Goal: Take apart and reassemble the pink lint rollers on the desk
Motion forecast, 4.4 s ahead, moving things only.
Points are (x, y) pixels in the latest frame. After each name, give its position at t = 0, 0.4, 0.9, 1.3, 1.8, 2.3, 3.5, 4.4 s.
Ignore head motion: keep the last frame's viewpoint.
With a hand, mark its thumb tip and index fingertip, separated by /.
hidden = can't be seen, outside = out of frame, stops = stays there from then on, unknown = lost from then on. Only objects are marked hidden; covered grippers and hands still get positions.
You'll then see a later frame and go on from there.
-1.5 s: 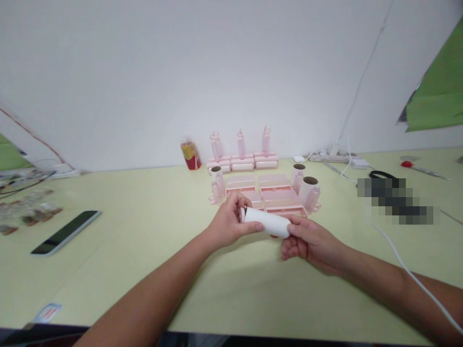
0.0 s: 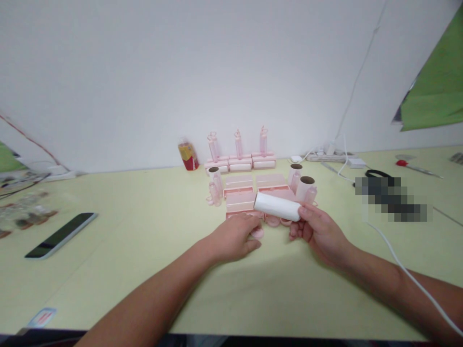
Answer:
white lint paper roll: (278, 206) (275, 207) (259, 206) (212, 201) stops
round pink end cap: hidden (298, 214) (289, 221) (286, 226) (283, 231) (275, 247) (253, 222) (253, 222)
left hand: (257, 242)/(259, 235) (255, 218)/(251, 210) (242, 200)/(236, 205) (209, 193)/(200, 197) (212, 193)/(203, 187) (278, 259)/(272, 252) (271, 262)/(263, 233) (265, 255)/(260, 236)
right hand: (297, 209)/(288, 210) (294, 212)/(286, 210) (291, 219)/(281, 212) (287, 225)/(280, 218) (283, 233)/(282, 226) (282, 249)/(279, 255) (273, 262)/(266, 234) (274, 263)/(264, 237)

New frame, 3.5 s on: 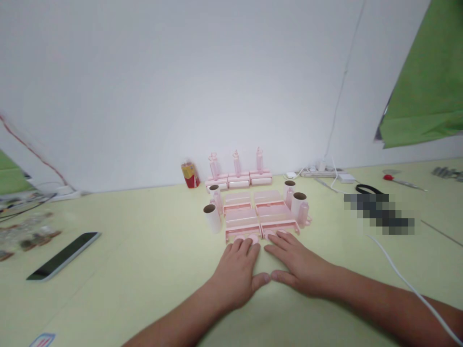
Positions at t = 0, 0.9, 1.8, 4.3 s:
left hand: (271, 278)/(263, 248) (265, 271)/(260, 252) (258, 272)/(259, 254) (256, 249)/(262, 249)
right hand: (273, 278)/(265, 250) (274, 279)/(264, 253) (274, 280)/(262, 251) (271, 270)/(254, 252)

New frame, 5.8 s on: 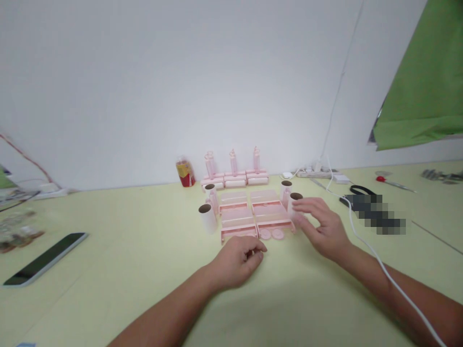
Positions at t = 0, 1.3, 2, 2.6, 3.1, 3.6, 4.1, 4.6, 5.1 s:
white lint paper roll: (294, 204) (300, 209) (320, 183) (253, 244) (261, 267) (261, 257) (257, 251) (250, 243) (257, 252)
round pink end cap: (278, 233) (278, 233) (278, 233) (280, 237) (284, 243) (284, 246) (271, 259) (267, 261) (279, 240)
left hand: (261, 256)/(266, 257) (263, 260)/(267, 258) (261, 255)/(267, 255) (252, 249)/(249, 238) (273, 277)/(256, 265) (270, 270)/(264, 258) (271, 258)/(267, 248) (264, 244)/(261, 235) (270, 266)/(268, 243)
right hand: (298, 219)/(293, 212) (309, 198)/(300, 198) (347, 181)/(333, 176) (283, 247)/(274, 237) (280, 250)/(274, 235) (284, 251)/(279, 246) (281, 253)/(277, 248) (273, 275)/(267, 267) (282, 246)/(283, 245)

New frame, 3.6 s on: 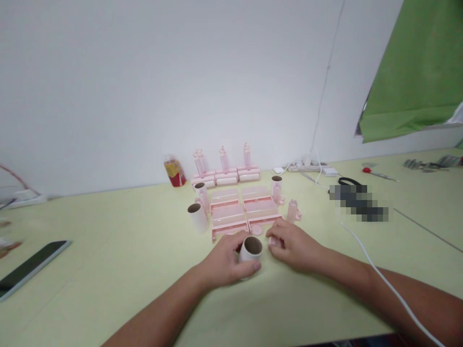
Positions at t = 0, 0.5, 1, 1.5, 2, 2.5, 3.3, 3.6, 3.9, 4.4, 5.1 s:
white lint paper roll: (250, 254) (246, 248) (239, 241) (246, 249) (247, 251) (246, 251) (245, 246) (235, 241) (237, 243) (239, 243) (238, 229)
round pink end cap: (274, 241) (262, 254) (258, 256) (269, 235) (262, 242) (260, 241) (254, 229) (231, 220) (227, 222) (225, 226) hidden
round pink end cap: (257, 229) (257, 229) (257, 229) (257, 229) hidden hidden hidden (257, 232) (265, 240) (272, 248) (273, 253)
left hand: (260, 266)/(254, 254) (260, 254)/(257, 244) (253, 240)/(251, 232) (259, 261)/(257, 239) (263, 265)/(263, 242) (263, 263)/(263, 242) (257, 248)/(253, 222) (241, 230)/(232, 219) (240, 228)/(224, 226) (238, 224)/(225, 221) (225, 221)/(221, 214)
right hand: (274, 246)/(269, 242) (272, 247)/(267, 243) (264, 270)/(258, 263) (271, 241)/(273, 240) (267, 250)/(263, 242) (266, 250)/(262, 241) (271, 249)/(261, 225) (268, 250)/(259, 231) (269, 250)/(264, 243) (268, 256)/(266, 241) (277, 258)/(274, 259)

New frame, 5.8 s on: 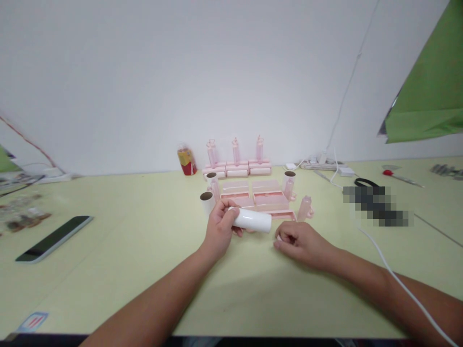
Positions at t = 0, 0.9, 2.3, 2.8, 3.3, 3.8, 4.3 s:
white lint paper roll: (251, 220) (260, 226) (257, 226) (255, 222) (250, 216) (257, 222) (240, 207)
round pink end cap: (279, 238) (283, 226) (279, 226) (275, 222) (268, 211) (268, 204) hidden
left hand: (239, 210)/(235, 210) (250, 217)/(243, 219) (246, 215)/(241, 216) (245, 213)/(239, 215) (242, 208)/(239, 212) (260, 226)/(261, 222) (242, 209)/(242, 210)
right hand: (278, 244)/(293, 249) (280, 236)/(289, 241) (280, 239)/(283, 238) (282, 237)/(281, 233) (279, 261)/(268, 236) (297, 221)/(289, 209) (294, 228)/(288, 217)

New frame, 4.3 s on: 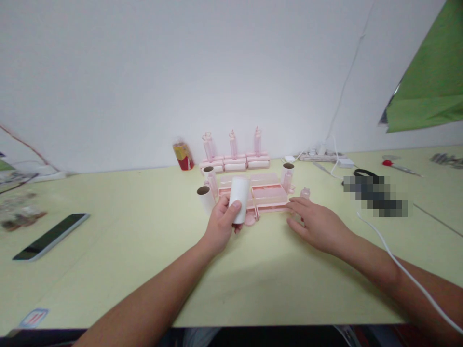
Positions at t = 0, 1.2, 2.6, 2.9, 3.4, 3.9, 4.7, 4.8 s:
white lint paper roll: (238, 200) (244, 207) (259, 230) (259, 233) (261, 234) (264, 237) stops
pink lint roller frame: (275, 208) (282, 234) (267, 250) (267, 251) (270, 246) (272, 248) (283, 234) (283, 234)
left hand: (240, 202)/(240, 203) (249, 207)/(245, 204) (262, 233)/(266, 209) (261, 240)/(268, 211) (261, 249)/(271, 214) (263, 253)/(274, 219) (273, 249)/(270, 237) (273, 250)/(270, 238)
right hand: (292, 220)/(287, 209) (301, 218)/(293, 215) (279, 225)/(277, 231) (280, 226)/(277, 233) (282, 221)/(276, 235) (280, 230)/(281, 244) (280, 243)/(284, 244) (279, 245)/(285, 245)

